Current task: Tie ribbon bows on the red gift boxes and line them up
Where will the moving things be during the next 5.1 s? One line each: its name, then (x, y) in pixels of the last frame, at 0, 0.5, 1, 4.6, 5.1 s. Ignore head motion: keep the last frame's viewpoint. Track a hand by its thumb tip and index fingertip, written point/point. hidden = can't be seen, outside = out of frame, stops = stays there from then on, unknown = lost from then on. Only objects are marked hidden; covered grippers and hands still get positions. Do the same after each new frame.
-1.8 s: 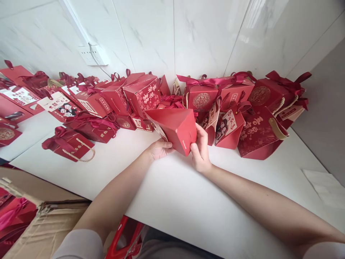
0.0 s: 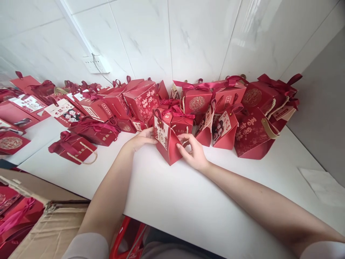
red gift box with white cartoon card: (168, 141) (162, 147) (153, 146) hidden hidden
left hand: (158, 143)/(163, 130) (167, 134)/(160, 136) (157, 124)/(158, 128) (178, 125)/(177, 121) (190, 149)/(188, 151)
right hand: (178, 146)/(179, 138) (170, 159)/(176, 165) (174, 153)/(175, 156) outside (290, 100)/(287, 100)

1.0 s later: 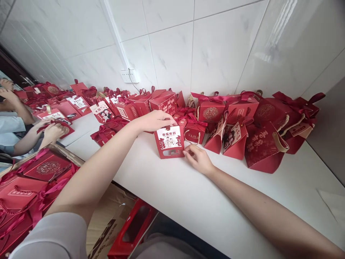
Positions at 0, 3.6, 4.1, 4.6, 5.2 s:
red floral gift box with gold lettering and gold strap: (264, 149) (264, 149) (264, 149) (264, 143) outside
left hand: (175, 125)/(175, 128) (192, 128)/(191, 124) (201, 152)/(198, 153) stops
right hand: (185, 152)/(186, 155) outside (307, 116)/(305, 116) (267, 131)/(283, 133) outside

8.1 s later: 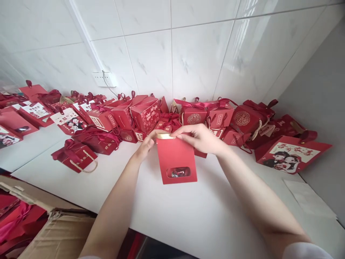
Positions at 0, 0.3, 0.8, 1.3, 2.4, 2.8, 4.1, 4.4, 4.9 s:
plain red gift box with window and gold strap: (177, 160) (174, 150) (176, 151) (177, 150) (175, 154) stops
left hand: (156, 139)/(166, 134) (176, 149)/(175, 137) (178, 150)/(175, 142) (177, 149)/(174, 143) (173, 137)/(172, 139) (174, 141)/(172, 140) (173, 141)/(173, 144) (172, 141)/(174, 141) (174, 141)/(174, 141)
right hand: (182, 135)/(174, 136) (180, 140)/(169, 129) (177, 138)/(168, 138) (180, 129)/(183, 134) (180, 139)/(180, 143) (180, 138)/(180, 142) (179, 140)/(179, 143) (181, 142)/(179, 140) (184, 147)/(176, 141)

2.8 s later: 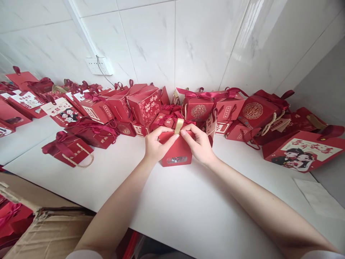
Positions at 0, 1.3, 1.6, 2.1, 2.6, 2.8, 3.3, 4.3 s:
right hand: (182, 131)/(182, 136) (181, 133)/(181, 137) (184, 136)/(182, 134) (186, 142)/(178, 135) (186, 141)/(180, 136) (184, 136)/(179, 134) (180, 133)/(181, 137) (181, 131)/(181, 133)

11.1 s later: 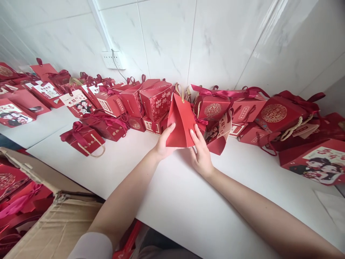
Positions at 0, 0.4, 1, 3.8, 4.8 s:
plain red gift box with window and gold strap: (180, 124) (178, 124) (177, 134) (172, 131) (191, 150)
left hand: (175, 122)/(189, 121) (168, 119)/(172, 117) (164, 122)/(172, 123) (162, 121)/(168, 121) (195, 141)/(190, 139)
right hand: (190, 146)/(192, 131) (186, 149)/(180, 140) (189, 141)/(188, 143) (179, 156)/(183, 136) (199, 136)/(188, 121)

